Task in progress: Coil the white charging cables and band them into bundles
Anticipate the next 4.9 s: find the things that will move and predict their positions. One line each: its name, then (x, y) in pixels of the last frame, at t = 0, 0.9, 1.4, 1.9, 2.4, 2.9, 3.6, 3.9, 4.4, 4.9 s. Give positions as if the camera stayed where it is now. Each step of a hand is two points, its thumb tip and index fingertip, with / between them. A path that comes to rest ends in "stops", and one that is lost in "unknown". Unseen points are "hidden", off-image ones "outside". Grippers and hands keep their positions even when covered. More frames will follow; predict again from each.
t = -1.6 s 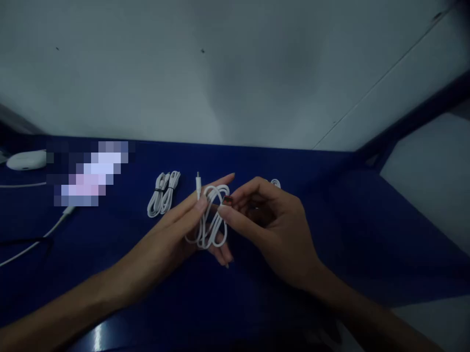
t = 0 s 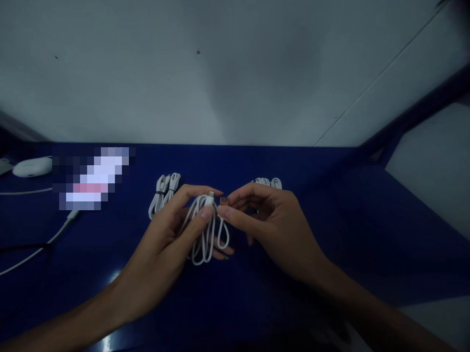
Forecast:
white charging cable: (206, 228) (206, 224) (206, 223) (205, 223) (205, 232) (208, 249) (222, 238) (222, 234) (222, 236) (222, 246)
left hand: (214, 208)/(218, 196) (209, 196)/(220, 186) (204, 191)/(218, 180) (206, 191)/(219, 182) (215, 202)/(229, 191) (215, 201)/(228, 218) (225, 225)/(227, 255) (233, 228)/(224, 256) (234, 239)/(222, 269) (233, 236)/(220, 269)
right hand: (215, 216)/(222, 210) (220, 208)/(229, 201) (229, 201)/(221, 194) (219, 223)/(220, 206) (203, 234)/(222, 221) (204, 238)/(219, 231) (224, 212)/(237, 235) (226, 210)/(234, 231) (230, 208)/(245, 240) (222, 223)/(231, 241)

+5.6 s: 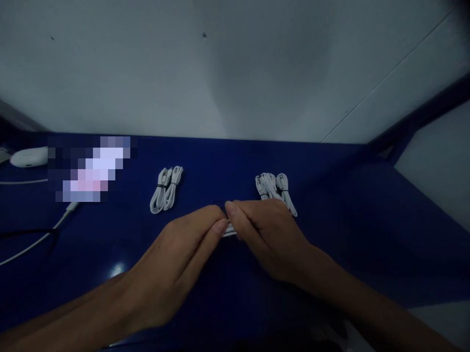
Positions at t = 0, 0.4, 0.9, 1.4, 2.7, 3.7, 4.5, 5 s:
white charging cable: (230, 230) (221, 230) (223, 232) (212, 216) (217, 225) (224, 236) (228, 228) (192, 175)
left hand: (228, 219)/(226, 253) (226, 217)/(207, 251) (227, 219)/(216, 257) (213, 205)/(211, 239) (220, 211)/(216, 250) (232, 219)/(233, 263) (234, 232)/(233, 267) (196, 175)/(187, 204)
right hand: (226, 207)/(248, 239) (225, 212)/(234, 237) (226, 207)/(233, 234) (211, 188)/(229, 224) (218, 204)/(229, 224) (221, 219)/(238, 231) (221, 219)/(238, 231) (223, 190)/(223, 192)

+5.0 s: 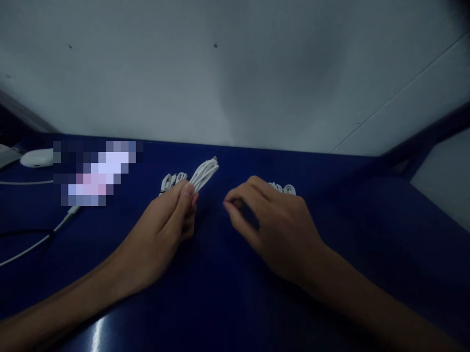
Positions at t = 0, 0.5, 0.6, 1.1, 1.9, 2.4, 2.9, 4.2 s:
white charging cable: (195, 184) (195, 184) (190, 181) (186, 181) (195, 188) (210, 202) (211, 202) (211, 217)
black twist tie: hidden hidden (204, 225) (204, 223) (205, 228) (209, 199) (207, 206) (203, 221)
left hand: (200, 184)/(189, 215) (196, 186)/(196, 218) (189, 182)/(199, 214) (189, 181)/(196, 214) (202, 187)/(197, 225) (212, 208)/(202, 241) (213, 215)/(204, 241) (203, 204)/(183, 245)
right hand: (229, 201)/(228, 203) (212, 223)/(212, 229) (207, 226)/(209, 234) (198, 227)/(204, 230) (199, 240)/(207, 239) (216, 209)/(219, 212) (219, 211)/(215, 219) (196, 234)/(198, 212)

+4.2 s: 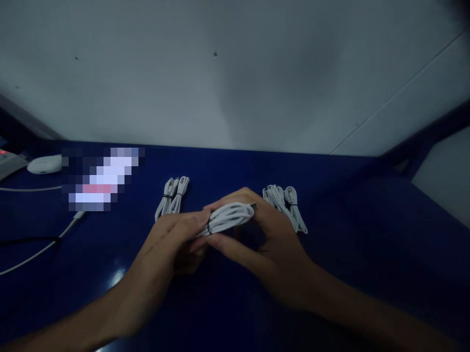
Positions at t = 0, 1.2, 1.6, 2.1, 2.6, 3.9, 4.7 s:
white charging cable: (217, 223) (218, 210) (216, 207) (216, 208) (214, 219) (215, 220) (209, 223)
black twist tie: (209, 227) (212, 211) (214, 220) (215, 219) (213, 223) (217, 221) (213, 220)
left hand: (209, 211)/(190, 251) (223, 215)/(229, 212) (214, 210)/(222, 220) (216, 209)/(217, 226) (217, 207)/(224, 230) (219, 209)/(222, 233) (216, 207)/(217, 228)
right hand: (204, 240)/(205, 219) (210, 232)/(211, 236) (214, 226)/(207, 236) (213, 220)/(209, 236) (239, 194)/(235, 188) (243, 198)/(233, 192) (228, 198)/(222, 196)

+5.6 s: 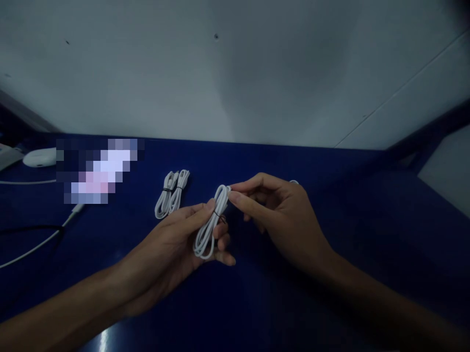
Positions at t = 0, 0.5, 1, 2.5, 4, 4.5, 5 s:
white charging cable: (212, 222) (213, 223) (213, 221) (218, 215) (219, 215) stops
left hand: (218, 202)/(232, 222) (218, 203)/(230, 227) (220, 201)/(233, 222) (220, 202)/(214, 232) (216, 205)/(215, 232) (220, 201)/(220, 233) (221, 202)/(223, 237)
right hand: (225, 197)/(228, 196) (222, 193)/(235, 199) (227, 188)/(237, 195) (232, 189)/(247, 211) (216, 210)/(229, 212) (220, 214)/(222, 215) (221, 211)/(213, 192)

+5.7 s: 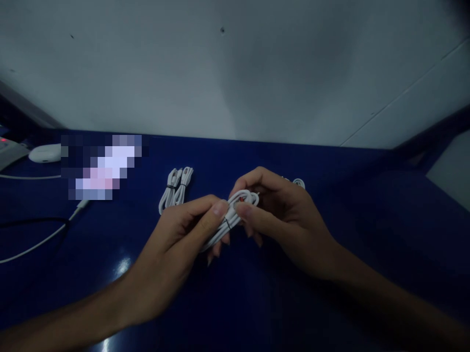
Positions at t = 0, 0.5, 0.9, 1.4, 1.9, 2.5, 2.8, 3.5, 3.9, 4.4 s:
white charging cable: (228, 220) (229, 219) (226, 216) (228, 217) (227, 207) (225, 206) stops
black twist tie: (228, 222) (229, 221) (226, 217) (226, 219) (220, 216) stops
left hand: (232, 204)/(233, 246) (237, 206)/(237, 245) (230, 201)/(231, 240) (232, 204)/(235, 239) (230, 200)/(241, 219) (231, 199)/(245, 208) (230, 202)/(239, 204) (230, 204)/(240, 211) (228, 202)/(240, 208) (228, 202)/(237, 208)
right hand: (230, 215)/(231, 202) (230, 212)/(232, 206) (228, 213)/(225, 191) (225, 222)/(223, 204) (229, 209)/(227, 190) (234, 199)/(239, 187) (230, 201)/(235, 192) (227, 206)/(228, 201) (227, 210)/(232, 204) (226, 201)/(243, 208)

